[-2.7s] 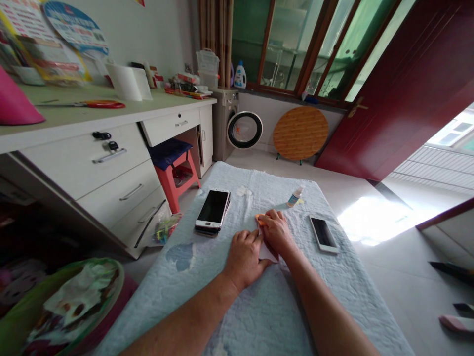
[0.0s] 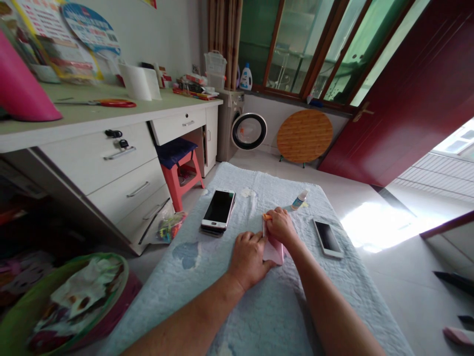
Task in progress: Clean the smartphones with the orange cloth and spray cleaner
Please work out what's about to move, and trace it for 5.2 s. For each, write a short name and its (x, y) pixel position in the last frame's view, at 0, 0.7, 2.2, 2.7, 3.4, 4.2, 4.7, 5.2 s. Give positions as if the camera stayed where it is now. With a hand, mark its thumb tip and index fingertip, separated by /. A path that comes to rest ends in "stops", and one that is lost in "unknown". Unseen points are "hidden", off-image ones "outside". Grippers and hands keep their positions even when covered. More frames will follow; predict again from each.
orange cloth: (267, 217) (272, 220) (285, 251) (287, 271) (272, 263) (281, 264) (268, 256) (267, 246)
left hand: (278, 264)/(270, 244) (279, 265)/(270, 246) (278, 264)/(269, 244) (272, 255)/(269, 242) (263, 248)/(269, 242) (260, 248)/(269, 241) (263, 247)/(267, 227) (268, 258)/(260, 219)
right hand: (268, 218)/(267, 219) (274, 220)/(271, 221) (283, 248)/(281, 253) (284, 269)/(280, 269) (273, 262)/(268, 263) (284, 266)/(279, 266) (268, 256)/(262, 260) (266, 245)/(261, 244)

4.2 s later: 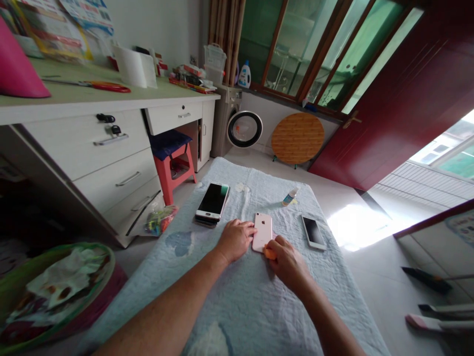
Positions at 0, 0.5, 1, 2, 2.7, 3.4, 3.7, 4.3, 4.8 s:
orange cloth: (270, 254) (258, 246) (258, 238) hidden (262, 213) (258, 244) (267, 222) (261, 216) (261, 246)
left hand: (251, 239)/(259, 233) (253, 238)/(258, 220) (258, 249)/(252, 212) (258, 246)/(250, 211) (260, 248)/(254, 220) (262, 251)/(258, 225) (261, 252)/(259, 227) (262, 250)/(255, 221) (262, 248)/(255, 225)
right hand: (273, 256)/(268, 256) (258, 247)/(252, 250) (257, 237)/(252, 235) (255, 246)/(248, 245) (263, 215)/(259, 213) (261, 246)/(254, 248) (268, 223)/(263, 227) (261, 224)/(257, 222) (269, 250)/(258, 252)

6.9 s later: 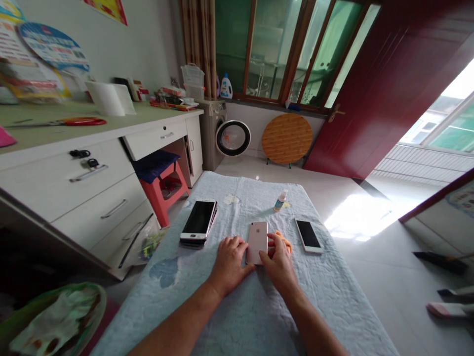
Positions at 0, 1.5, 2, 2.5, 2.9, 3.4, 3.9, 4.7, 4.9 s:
rose gold iPhone: hidden (258, 243) (257, 243) (259, 243) (312, 228) (309, 231) stops
left hand: (257, 264)/(250, 250) (245, 253)/(254, 246) (237, 249)/(248, 232) (238, 248)/(242, 227) (238, 249)/(243, 229) (239, 250)/(243, 230) (239, 251)/(244, 231) (221, 227)/(217, 211) (212, 224)/(196, 208)

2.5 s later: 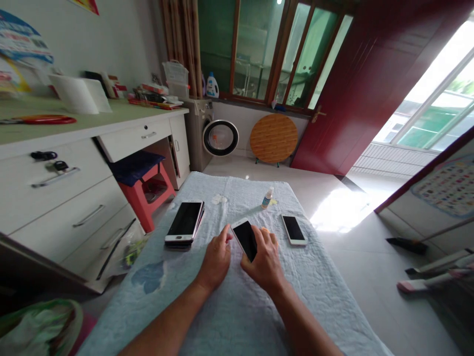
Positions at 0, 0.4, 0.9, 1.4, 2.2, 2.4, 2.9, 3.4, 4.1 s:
rose gold iPhone: (246, 239) (296, 222) (294, 225) stops
large white smartphone: (184, 221) (184, 221) (184, 221) (184, 221) (184, 221) (187, 218) (188, 219) (188, 216) (233, 238)
left hand: (226, 246)/(229, 226) (226, 247)/(231, 227) (227, 248)/(231, 229) (228, 249)/(232, 229) (207, 227)/(203, 211) (199, 224)/(181, 209) (196, 228)/(177, 213) (195, 225)/(175, 207) (234, 252)/(228, 229)
right hand: (250, 252)/(252, 226) (291, 227)/(301, 215) (290, 230)/(298, 219) (288, 232)/(299, 221) (286, 227)/(296, 215) (275, 230)/(279, 217) (266, 235)/(266, 224) (266, 234)/(266, 225) (265, 241)/(263, 230)

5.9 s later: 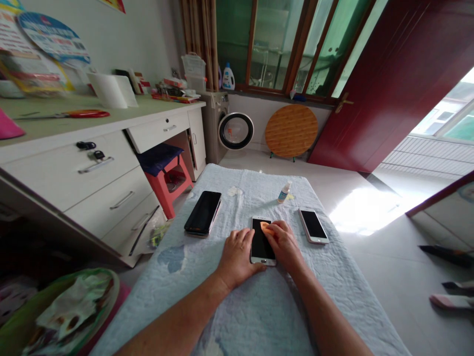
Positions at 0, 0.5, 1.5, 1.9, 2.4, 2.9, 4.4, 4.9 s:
orange cloth: (267, 229) (260, 247) (258, 236) (262, 256) (269, 250) (258, 256) (262, 234) (264, 231)
right hand: (268, 232)/(264, 230) (263, 250)/(253, 251) (261, 240)/(252, 239) (267, 256)/(256, 261) (278, 253)/(264, 253) (264, 260)/(252, 260) (262, 239)/(257, 236) (265, 233)/(259, 230)

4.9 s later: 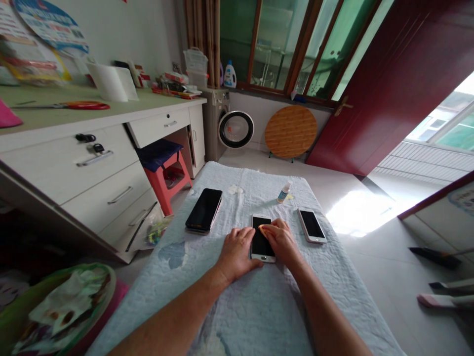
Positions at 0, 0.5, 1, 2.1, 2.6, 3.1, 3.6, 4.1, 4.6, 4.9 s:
orange cloth: (265, 229) (260, 217) (263, 218) (264, 217) (261, 220) (258, 233) (257, 231) (258, 215) (257, 220) (256, 224)
left hand: (263, 265)/(258, 232) (266, 265)/(258, 233) (265, 265)/(257, 232) (265, 264)/(258, 233) (263, 264)/(257, 226) (265, 262)/(256, 231) (265, 255)/(257, 238) (262, 256)/(259, 246) stops
right hand: (266, 231)/(259, 228) (260, 217)/(257, 221) (263, 219)/(258, 217) (265, 218)/(260, 218) (264, 223)/(257, 223) (263, 234)/(252, 238) (260, 230)/(253, 232) (258, 218)/(255, 214) (252, 228)/(248, 230) (257, 224)/(254, 224)

